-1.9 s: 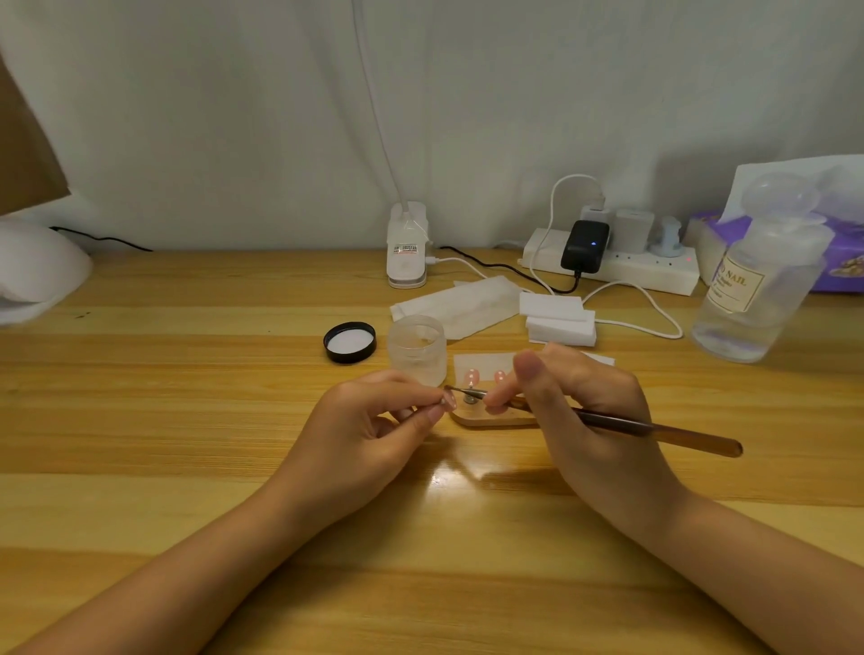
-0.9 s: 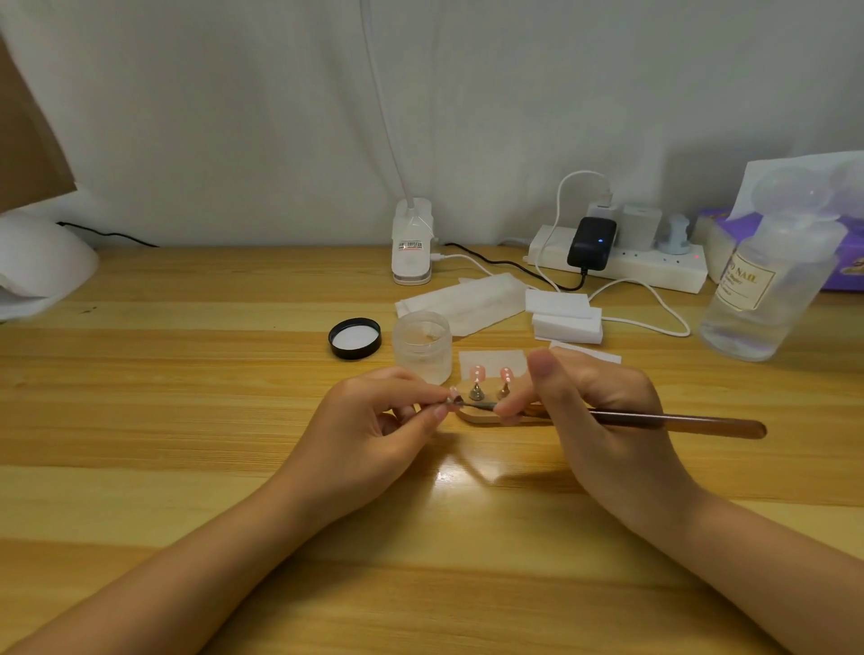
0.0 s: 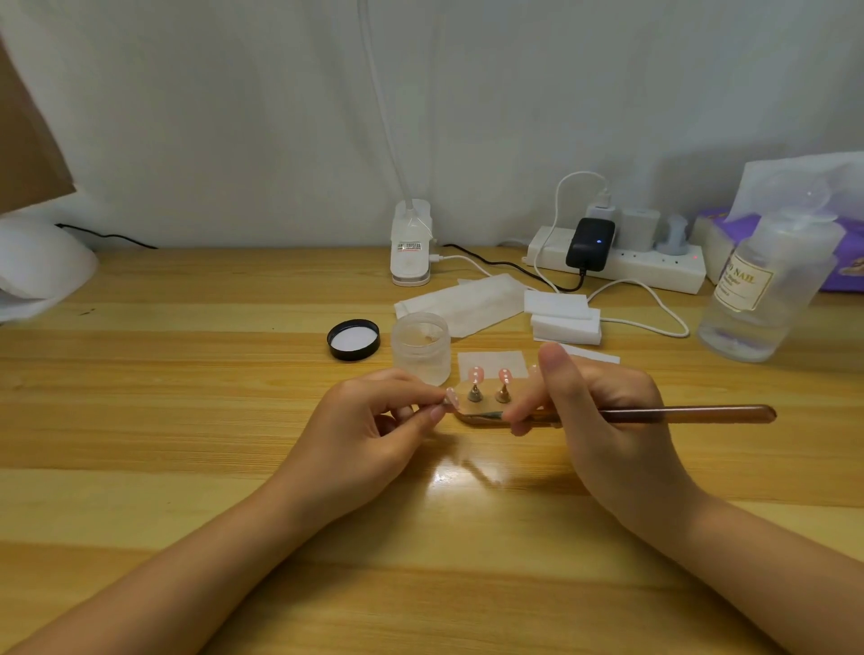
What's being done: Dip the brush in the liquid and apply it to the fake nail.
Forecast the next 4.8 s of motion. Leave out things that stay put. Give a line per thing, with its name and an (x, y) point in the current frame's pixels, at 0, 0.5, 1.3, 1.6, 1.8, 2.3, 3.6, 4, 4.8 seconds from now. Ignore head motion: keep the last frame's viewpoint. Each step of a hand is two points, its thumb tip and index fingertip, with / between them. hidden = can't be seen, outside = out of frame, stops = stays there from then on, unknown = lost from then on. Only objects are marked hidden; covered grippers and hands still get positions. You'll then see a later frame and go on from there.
brown-handled nail brush: (618, 416) (602, 418) (608, 420) (632, 403) (620, 388) (603, 399) (607, 426) (595, 422) (604, 424)
left hand: (445, 411)/(473, 396) (443, 414)/(472, 401) (442, 412)/(469, 398) (449, 415)/(469, 406) (454, 422)/(467, 406) (453, 424)/(464, 405) (449, 418)/(467, 408) (448, 419)/(462, 407) (448, 417)/(462, 414)
right hand: (533, 349)/(503, 412) (527, 359)/(488, 399) (533, 354)/(491, 407) (541, 347)/(511, 392) (528, 350)/(515, 371) (529, 354)/(528, 392) (516, 365)/(493, 415) (513, 362)/(482, 402) (521, 366)/(489, 420)

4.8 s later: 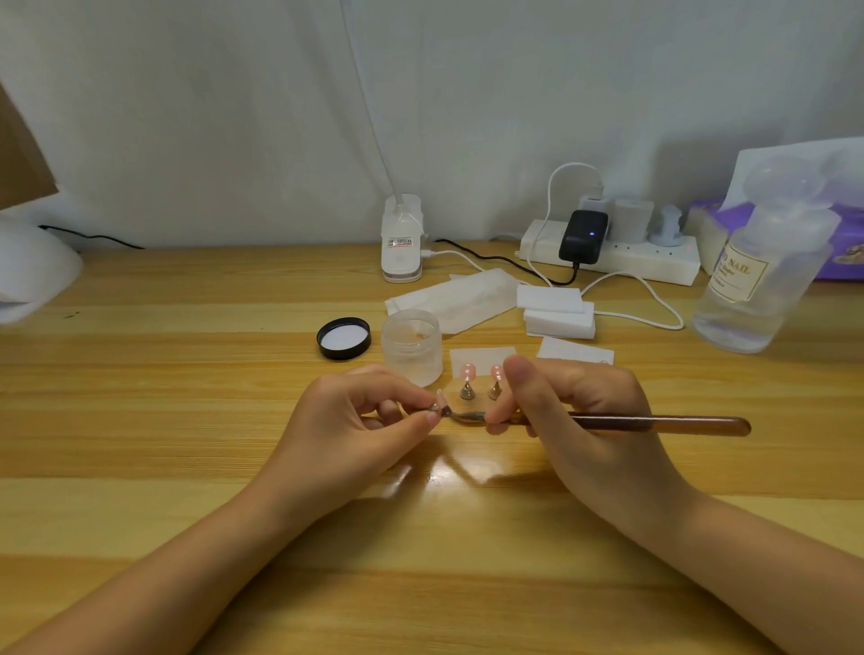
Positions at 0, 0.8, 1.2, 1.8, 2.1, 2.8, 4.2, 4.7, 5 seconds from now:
brown-handled nail brush: (597, 421) (606, 411) (591, 416) (587, 416) (622, 415) (581, 266) (445, 265) (511, 248) (562, 250)
left hand: (439, 416)/(453, 413) (439, 415)/(448, 415) (436, 417)/(447, 415) (438, 416)/(450, 408) (439, 416)/(450, 407) (436, 414)/(447, 392) (432, 423)/(454, 411) (431, 411)/(453, 394) (428, 407)/(451, 392)
right hand: (510, 364)/(479, 419) (535, 346)/(488, 403) (514, 358)/(475, 407) (506, 358)/(477, 401) (534, 349)/(497, 418) (478, 249)/(512, 265) (386, 281)/(428, 281) (456, 246)/(486, 256) (509, 201)/(516, 247)

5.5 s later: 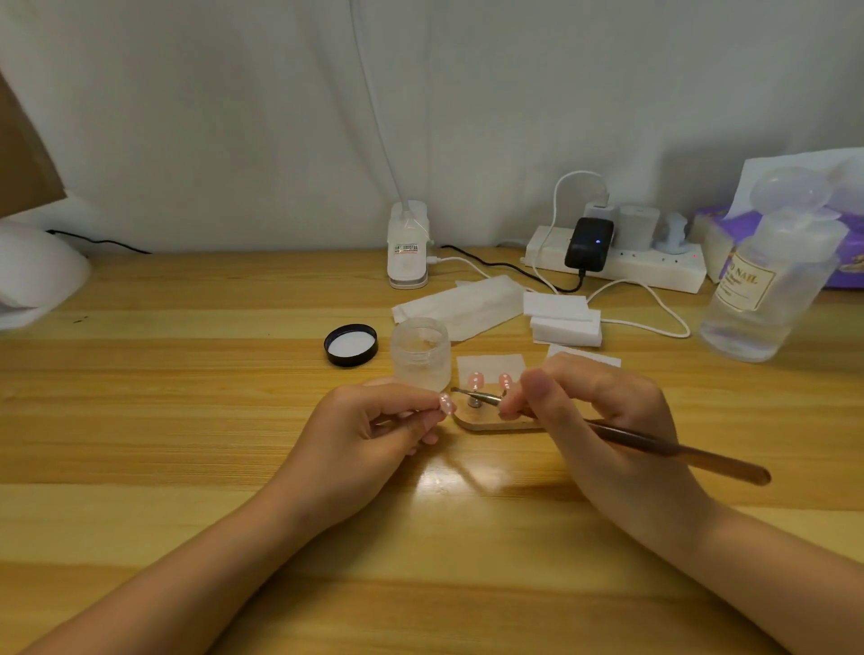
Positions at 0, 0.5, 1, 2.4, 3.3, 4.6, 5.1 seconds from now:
right hand: (527, 366)/(493, 401) (539, 370)/(503, 427) (525, 370)/(493, 419) (521, 370)/(486, 405) (524, 372)/(489, 408) (527, 378)/(490, 425) (532, 373)/(491, 421)

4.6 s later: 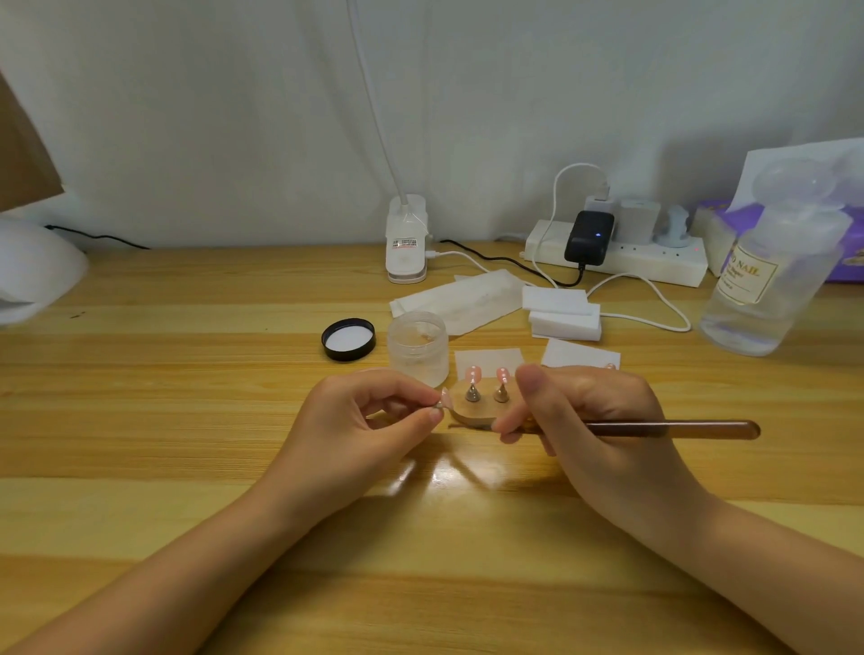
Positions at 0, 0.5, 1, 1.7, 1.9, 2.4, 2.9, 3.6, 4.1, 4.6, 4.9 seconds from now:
brown-handled nail brush: (603, 428) (601, 424) (604, 424) (650, 398) (669, 382) (711, 340) (691, 337) (687, 338) (688, 338) (692, 339) (704, 336)
pink fake nail on metal holder: (443, 401) (443, 401) (444, 402) (451, 379) (454, 361) (557, 341) (581, 378) (568, 385) stops
pink fake nail on metal holder: hidden hidden hidden (546, 384) (546, 384) (546, 384) (546, 384) (546, 384) (554, 381) (495, 390) (484, 375)
left hand: (444, 416)/(460, 409) (447, 420)/(457, 403) (450, 420)/(464, 402) (469, 397)/(472, 376) (471, 373)/(473, 365) (576, 352)/(581, 309) (592, 379)/(603, 325) (556, 383)/(562, 337) (556, 374)/(573, 373) (509, 404)/(505, 395) (487, 408)/(508, 378)
right hand: (523, 370)/(485, 417) (528, 365)/(487, 413) (515, 361)/(488, 406) (576, 318)/(534, 369) (610, 305)/(560, 344) (675, 266)/(620, 299) (655, 269)/(606, 305) (652, 270)/(604, 303) (657, 269)/(604, 302) (627, 274)/(610, 288) (647, 265)/(613, 290)

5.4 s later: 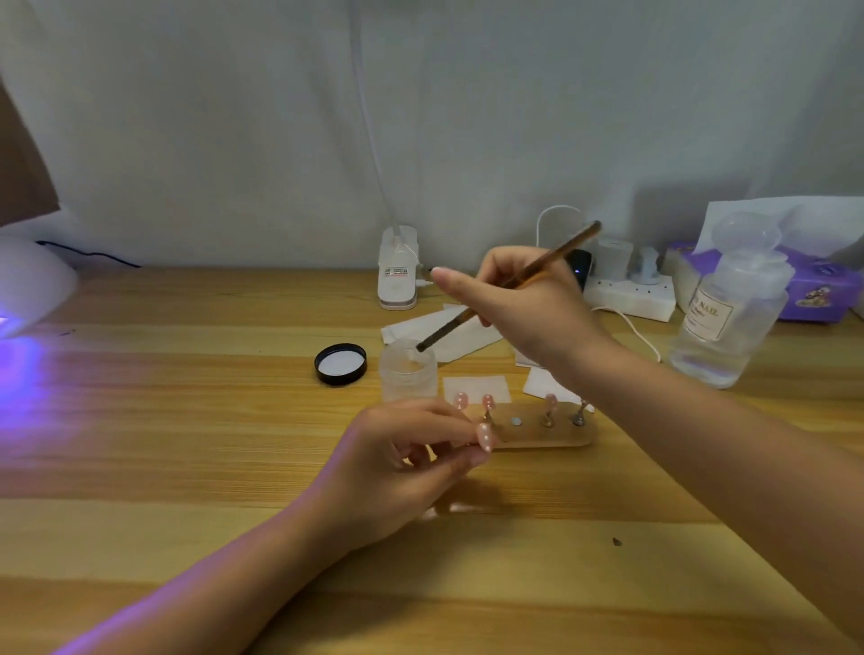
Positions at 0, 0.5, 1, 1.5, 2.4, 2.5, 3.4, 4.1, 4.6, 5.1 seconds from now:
brown-handled nail brush: (509, 286) (428, 317) (435, 307) (505, 292) (633, 416) (643, 453) (645, 464) (646, 456) (636, 462) (651, 440)
pink fake nail on metal holder: (483, 436) (485, 445) (483, 443) (480, 436) (474, 417) (475, 419) (475, 431) stops
left hand: (492, 456)/(504, 429) (485, 456)/(507, 442) (487, 454)/(505, 439) (483, 455)/(497, 441) (470, 436)/(494, 417) (471, 438)/(495, 419) (470, 442)/(494, 425) (468, 441)/(493, 427) (473, 444)/(494, 429) (476, 444)/(488, 432)
right hand: (430, 267)/(472, 302) (362, 335)/(411, 342) (374, 320)/(415, 335) (454, 257)/(466, 300) (548, 356)/(521, 378) (564, 375)/(531, 409) (588, 382)/(530, 446) (586, 384)/(538, 450) (552, 383)/(517, 440) (559, 374)/(534, 413)

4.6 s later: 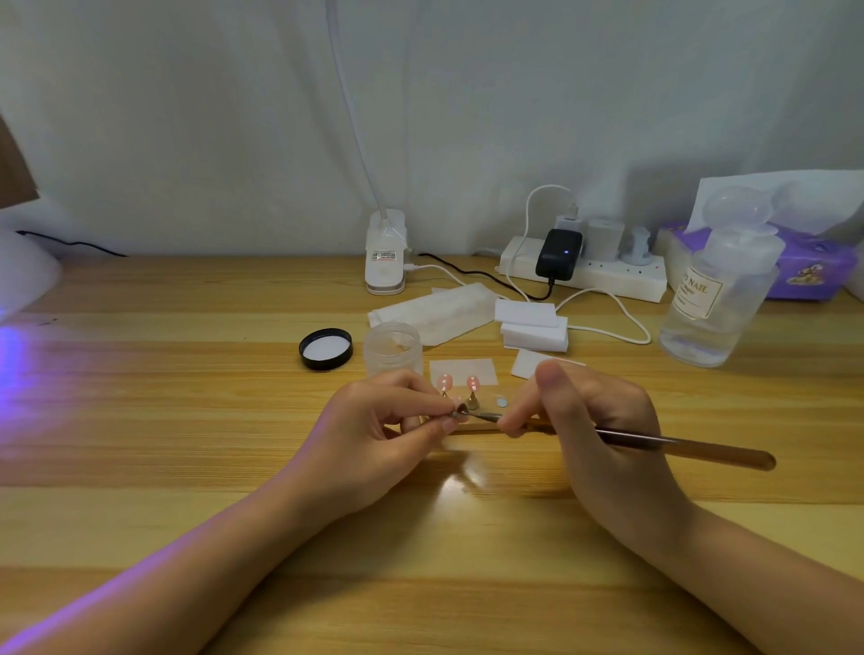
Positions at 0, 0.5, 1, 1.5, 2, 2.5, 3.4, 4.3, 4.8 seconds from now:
brown-handled nail brush: (617, 438) (633, 414) (602, 395) (609, 402) (632, 405) (609, 467) (623, 446) (619, 430) (657, 420)
pink fake nail on metal holder: (458, 412) (453, 416) (459, 423) (459, 426) (462, 424) (450, 412) (450, 411) (452, 407) (441, 386)
left hand: (457, 425)/(478, 409) (459, 425)/(472, 412) (461, 432)/(478, 406) (462, 435)/(481, 416) (467, 433)/(482, 421) (454, 423)/(465, 413) (459, 421)/(464, 410) (457, 418)/(465, 408) (456, 410)/(459, 385)
right hand: (532, 358)/(499, 419) (539, 350)/(515, 391) (549, 338)/(508, 405) (557, 338)/(510, 410) (580, 335)/(529, 396) (496, 390)/(475, 409) (546, 366)/(490, 419) (551, 356)/(493, 410) (587, 336)/(528, 389)

